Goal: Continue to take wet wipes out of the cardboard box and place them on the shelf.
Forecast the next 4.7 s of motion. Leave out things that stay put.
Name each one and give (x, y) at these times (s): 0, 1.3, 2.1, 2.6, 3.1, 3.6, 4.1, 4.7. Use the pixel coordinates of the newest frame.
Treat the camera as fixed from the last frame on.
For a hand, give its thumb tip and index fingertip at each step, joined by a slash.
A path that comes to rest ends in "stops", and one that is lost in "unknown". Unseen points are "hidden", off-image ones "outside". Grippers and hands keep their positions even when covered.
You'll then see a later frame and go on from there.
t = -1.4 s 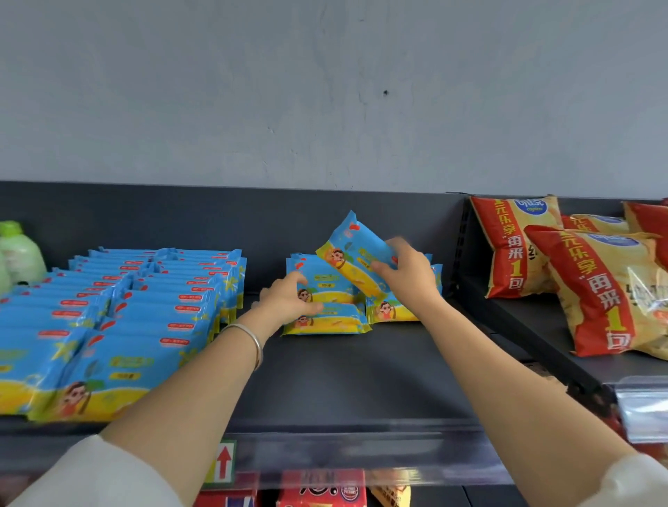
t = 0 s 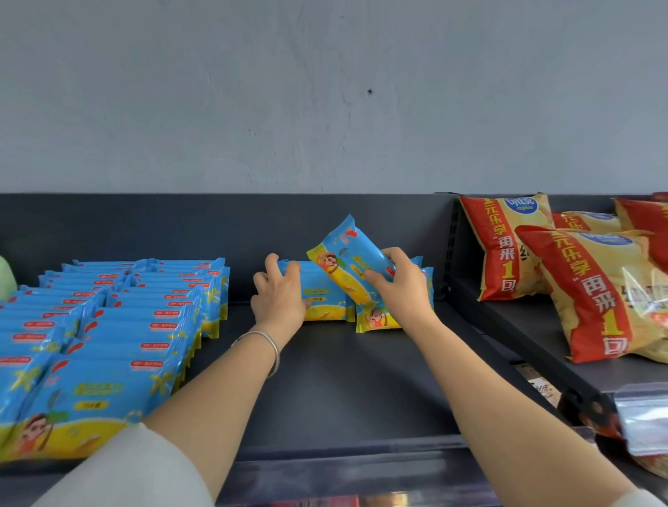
blue and yellow wet wipes pack: (355, 262) (413, 321) (415, 318) (391, 298) stops
left hand: (308, 295)/(295, 264) (306, 307)/(296, 265) (323, 313)/(317, 265) (318, 313)/(311, 266) (322, 307)/(320, 262) (358, 299)/(364, 274) (511, 356)/(499, 341) outside
right hand: (367, 267)/(375, 255) (371, 299)/(372, 274) (392, 343)/(393, 299) (377, 299)/(375, 269) (376, 300)/(376, 264) (390, 303)/(392, 274) (534, 368)/(536, 336) outside

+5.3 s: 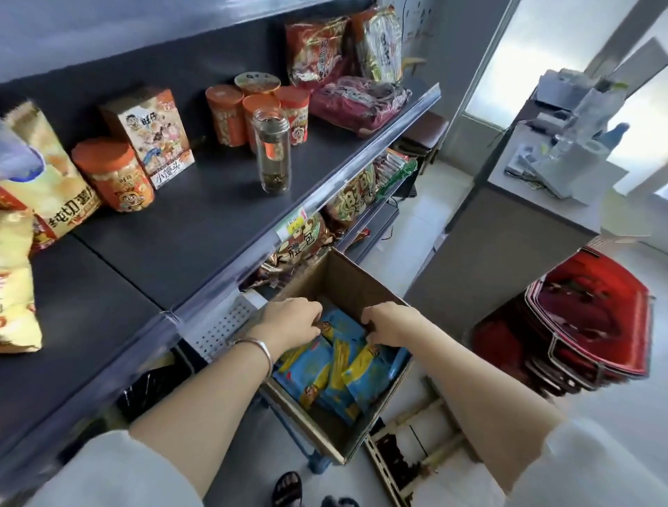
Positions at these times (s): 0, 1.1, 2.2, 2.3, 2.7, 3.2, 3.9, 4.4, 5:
blue and yellow wet wipes pack: (306, 371) (339, 367) (251, 99) (183, 25) hidden hidden hidden hidden hidden
blue and yellow wet wipes pack: (371, 374) (367, 373) (369, 109) (338, 69) outside hidden hidden hidden outside
left hand: (320, 323)/(316, 315) (344, 360)/(328, 351) (245, 71)/(220, 41) outside unknown
right hand: (369, 336)/(365, 319) (373, 348)/(358, 340) (383, 102)/(384, 88) (355, 60)/(362, 42) outside unknown

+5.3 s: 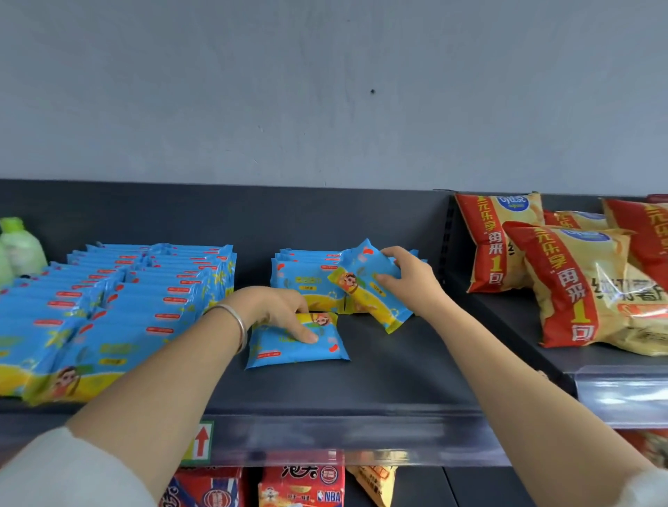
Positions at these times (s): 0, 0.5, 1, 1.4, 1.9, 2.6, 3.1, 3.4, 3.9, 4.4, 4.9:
blue and yellow wet wipes pack: (297, 341) (290, 275) (305, 277) (316, 266) (305, 288) (309, 290) (304, 294) stops
left hand: (319, 337)/(307, 323) (299, 259)/(286, 251) (307, 262)/(297, 254) (317, 253)/(308, 245) (277, 284)/(268, 259) (290, 276)/(284, 253) (399, 312)/(403, 305) (622, 476)/(625, 465) outside outside outside
right hand: (376, 273)/(379, 253) (378, 277)/(372, 260) (376, 287)/(368, 255) (326, 266)/(331, 255) (303, 280)/(299, 260) (311, 274)/(314, 249) (443, 319)/(445, 296) outside outside outside outside

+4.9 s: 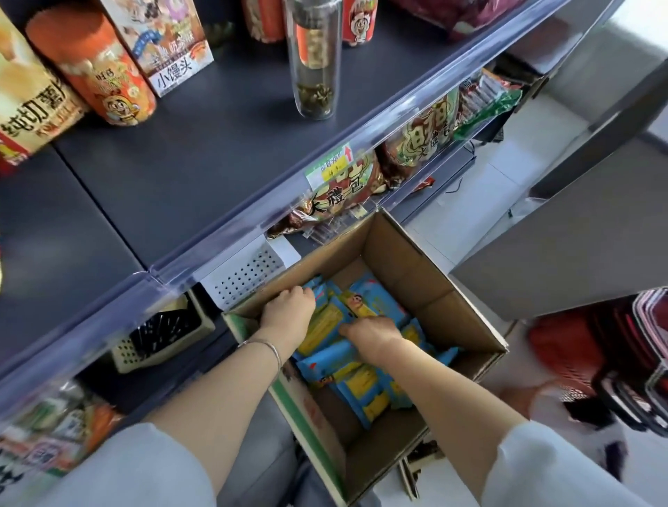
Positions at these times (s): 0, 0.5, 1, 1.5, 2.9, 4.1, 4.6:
blue and yellow wet wipes pack: (306, 298) (320, 288) (237, 73) hidden hidden hidden hidden
blue and yellow wet wipes pack: (334, 360) (367, 329) (433, 152) hidden hidden hidden hidden
left hand: (291, 303)/(303, 290) (302, 292)/(308, 284) (182, 59)/outside unknown
right hand: (357, 346)/(346, 330) (386, 321)/(379, 308) (453, 147)/(452, 94) unknown

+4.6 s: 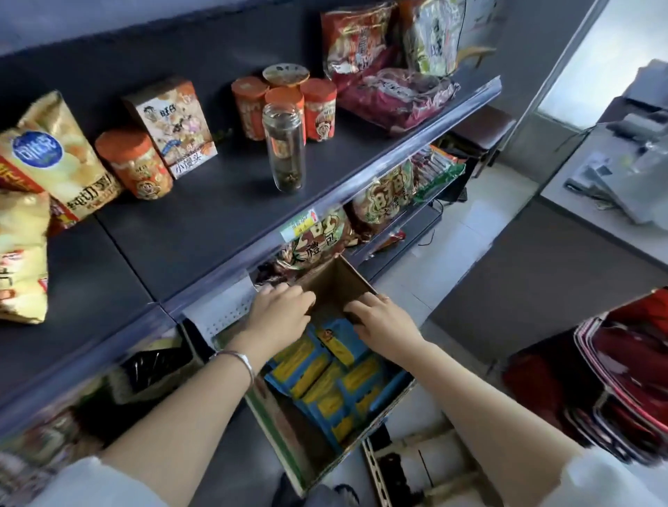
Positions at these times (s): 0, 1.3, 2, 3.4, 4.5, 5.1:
blue and yellow wet wipes pack: (300, 368) (299, 341) (311, 330) (308, 335) (311, 355) (311, 344)
left hand: (312, 308)/(313, 296) (300, 332)/(299, 321) (311, 308)/(313, 296) (308, 331)/(297, 323) (312, 350)/(301, 343) (312, 340)/(300, 333)
right hand: (355, 321)/(344, 302) (346, 351)/(349, 354) (329, 320)/(326, 301) (347, 352)/(349, 328) (372, 369)/(376, 357) (375, 360)/(354, 329)

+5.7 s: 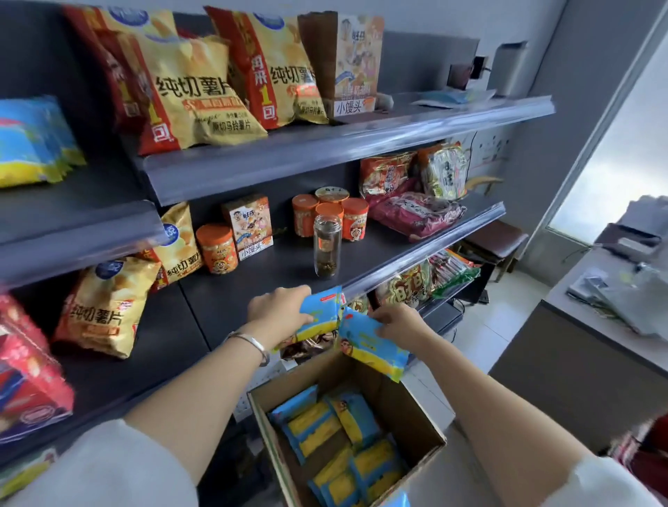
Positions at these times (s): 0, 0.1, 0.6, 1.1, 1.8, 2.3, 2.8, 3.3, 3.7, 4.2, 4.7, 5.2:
blue and yellow wet wipes pack: (311, 316) (308, 298) (172, 183) outside outside outside outside outside hidden hidden hidden hidden
blue and yellow wet wipes pack: (374, 344) (374, 323) (289, 194) outside (0, 154) (3, 156) (22, 155) (22, 155) (22, 155) hidden hidden hidden
left hand: (314, 310)/(305, 300) (311, 292)/(302, 282) (172, 169)/(152, 131) outside outside outside outside (187, 229)/(190, 207) (321, 346)/(323, 333) (316, 379)/(317, 372) (305, 399)/(313, 391) (303, 405)/(326, 384)
right hand: (383, 331)/(369, 318) (381, 312)/(368, 299) (311, 177)/(295, 158) outside outside (0, 159)/outside outside (261, 229)/(259, 206) (354, 348)/(350, 327) (361, 390)/(362, 375) (364, 417)/(368, 402) (359, 418)/(365, 392)

